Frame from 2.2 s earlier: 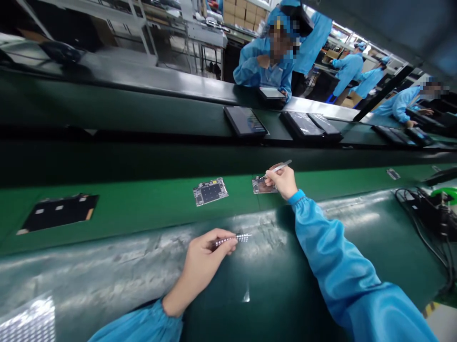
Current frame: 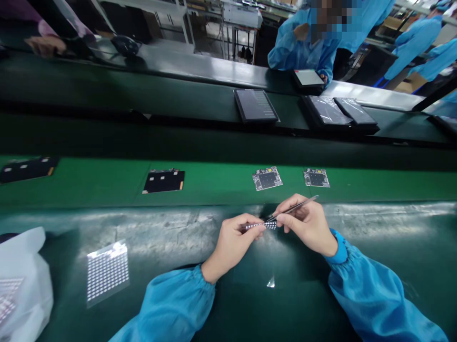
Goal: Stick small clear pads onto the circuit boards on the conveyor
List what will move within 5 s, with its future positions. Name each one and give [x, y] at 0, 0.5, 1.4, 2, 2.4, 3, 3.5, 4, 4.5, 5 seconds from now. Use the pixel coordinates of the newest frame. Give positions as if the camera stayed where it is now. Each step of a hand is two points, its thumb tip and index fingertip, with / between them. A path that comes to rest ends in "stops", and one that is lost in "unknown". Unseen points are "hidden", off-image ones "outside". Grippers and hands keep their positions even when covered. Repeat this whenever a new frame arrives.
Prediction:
metal tweezers: [293, 208] [293, 206] [294, 207] [310, 172] [304, 163] [308, 165] [316, 167] [317, 199] [277, 222] [281, 224]
right hand: [276, 216]/[279, 216] [276, 215]/[280, 216] [276, 216]/[279, 215] [291, 177]/[296, 178] [289, 167]/[294, 167] [294, 168]/[298, 168] [301, 167]/[305, 169] [303, 205]/[300, 209] [264, 227]/[263, 225] [265, 226]/[264, 225]

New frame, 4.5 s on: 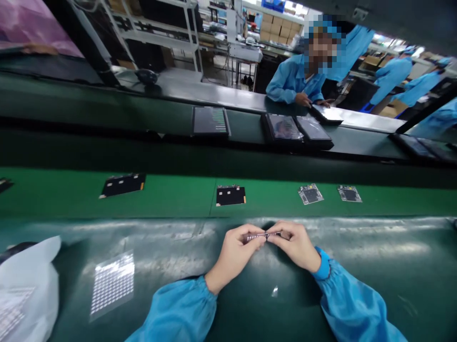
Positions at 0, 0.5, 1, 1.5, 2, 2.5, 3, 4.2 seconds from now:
metal tweezers: [278, 234] [282, 236] [283, 233] [299, 215] [275, 192] [247, 169] [197, 186] [306, 219]
narrow strip of small pads: [258, 236] [259, 237] [257, 237] [261, 236] [258, 237] [265, 250] [204, 273] [265, 230]
black circuit board: [231, 195] [231, 195] [231, 195] [231, 195] [263, 196] [280, 194] stops
black circuit board: [124, 184] [124, 184] [124, 184] [124, 184] [124, 184] [124, 184] [162, 194] [292, 187]
scrap of clear backing film: hidden hidden [270, 235] [270, 246] stops
left hand: [265, 238]/[265, 238] [266, 239]/[266, 237] [268, 242]/[267, 235] [265, 239]/[266, 239] [265, 240]/[266, 240] [265, 257]/[267, 254] [212, 275]/[214, 274] [270, 232]/[271, 235]
right hand: [266, 238]/[265, 238] [267, 238]/[266, 237] [270, 235]/[269, 238] [281, 212]/[278, 215] [275, 202]/[269, 184] [237, 186]/[232, 172] [204, 193]/[196, 177] [290, 225]/[292, 225]

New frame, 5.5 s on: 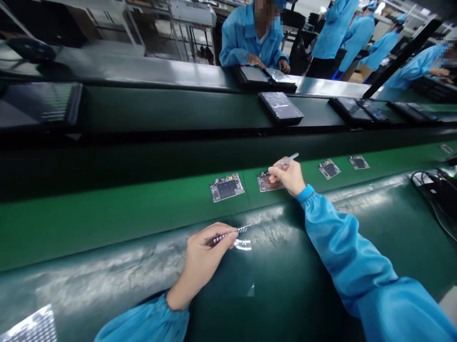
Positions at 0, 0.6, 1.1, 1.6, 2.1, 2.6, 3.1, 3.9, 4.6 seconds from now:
metal tweezers: [283, 163] [284, 163] [290, 165] [269, 203] [265, 207] [272, 182] [269, 163] [277, 165] [258, 200]
narrow strip of small pads: [230, 235] [229, 234] [230, 233] [229, 233] [230, 233] [229, 234] [230, 234] [229, 234] [213, 254]
left hand: [234, 235]/[237, 239] [234, 234]/[237, 240] [234, 234]/[236, 238] [235, 233]/[237, 237] [235, 234]/[237, 236] [235, 234]/[237, 237] [234, 234]/[237, 238] [233, 234]/[236, 238] [218, 256]/[219, 260]
right hand: [267, 168]/[275, 167] [269, 168]/[276, 167] [274, 169]/[281, 169] [253, 213]/[259, 211] [246, 221]/[253, 219] [253, 191]/[261, 190] [254, 171]/[260, 171] [263, 170]/[269, 170] [237, 208]/[239, 211]

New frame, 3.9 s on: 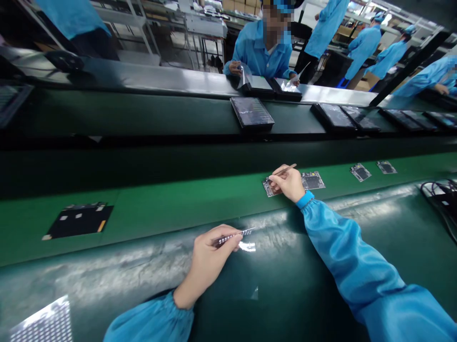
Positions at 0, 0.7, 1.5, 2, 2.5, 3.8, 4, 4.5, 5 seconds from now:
metal tweezers: [283, 171] [264, 204] [180, 188] [229, 178] [242, 222] [234, 178] [232, 171] [235, 172] [243, 174]
narrow strip of small pads: [235, 237] [219, 256] [170, 301] [191, 269] [203, 253] stops
black circuit board: [80, 220] [80, 220] [188, 194] [263, 186] stops
left hand: [239, 236]/[241, 241] [224, 258]/[224, 262] [177, 299]/[181, 303] [196, 269]/[200, 272] [208, 253]/[210, 255] stops
right hand: [269, 176]/[275, 175] [243, 211]/[246, 214] [180, 208]/[170, 183] [211, 180]/[212, 196] [221, 242]/[228, 232] [215, 190]/[226, 185] [216, 180]/[224, 179] [223, 181]/[228, 181] [228, 183]/[235, 181]

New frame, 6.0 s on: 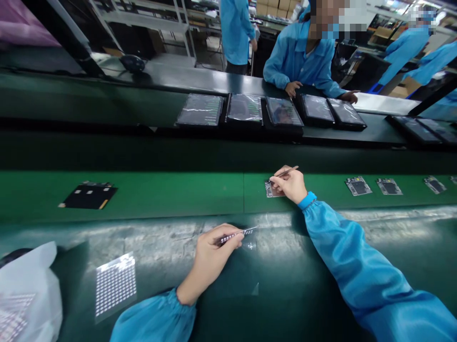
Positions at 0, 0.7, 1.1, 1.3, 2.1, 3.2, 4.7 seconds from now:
metal tweezers: [284, 173] [277, 188] [297, 196] [281, 200] [272, 207] [282, 215] [272, 209]
narrow strip of small pads: [237, 235] [237, 234] [238, 237] [238, 238] [249, 239] [258, 245] [250, 237]
left hand: [240, 236]/[243, 239] [241, 235]/[243, 238] [242, 237]/[244, 241] [247, 239]/[248, 244] [255, 240]/[257, 244] [265, 252]/[264, 242] [257, 239]/[255, 241]
right hand: [269, 178]/[275, 178] [287, 187]/[278, 181] [293, 188]/[284, 201] [283, 195]/[270, 209] [263, 205]/[259, 207] [264, 216]/[264, 214] [260, 205]/[258, 212]

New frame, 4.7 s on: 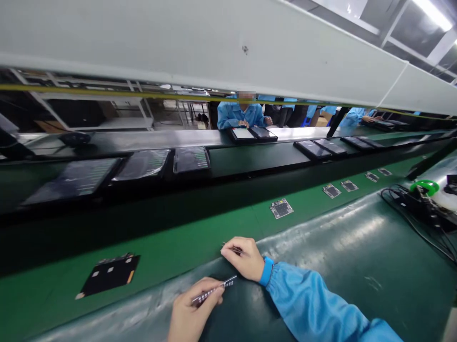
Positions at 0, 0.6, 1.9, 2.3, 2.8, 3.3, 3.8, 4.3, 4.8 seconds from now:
metal tweezers: [235, 249] [234, 249] [234, 251] [235, 250] [234, 249] [242, 250] [216, 235] [216, 231] [230, 222]
black circuit board: [110, 274] [110, 274] [110, 274] [110, 274] [110, 274] [110, 274] [110, 274] [131, 281] [201, 244]
right hand: [222, 250]/[222, 258] [223, 251]/[222, 259] [224, 253]/[223, 261] [223, 251]/[223, 260] [223, 251]/[223, 259] [232, 247]/[227, 249] [200, 260]/[203, 248] [210, 251]/[206, 236] [233, 236]/[223, 225]

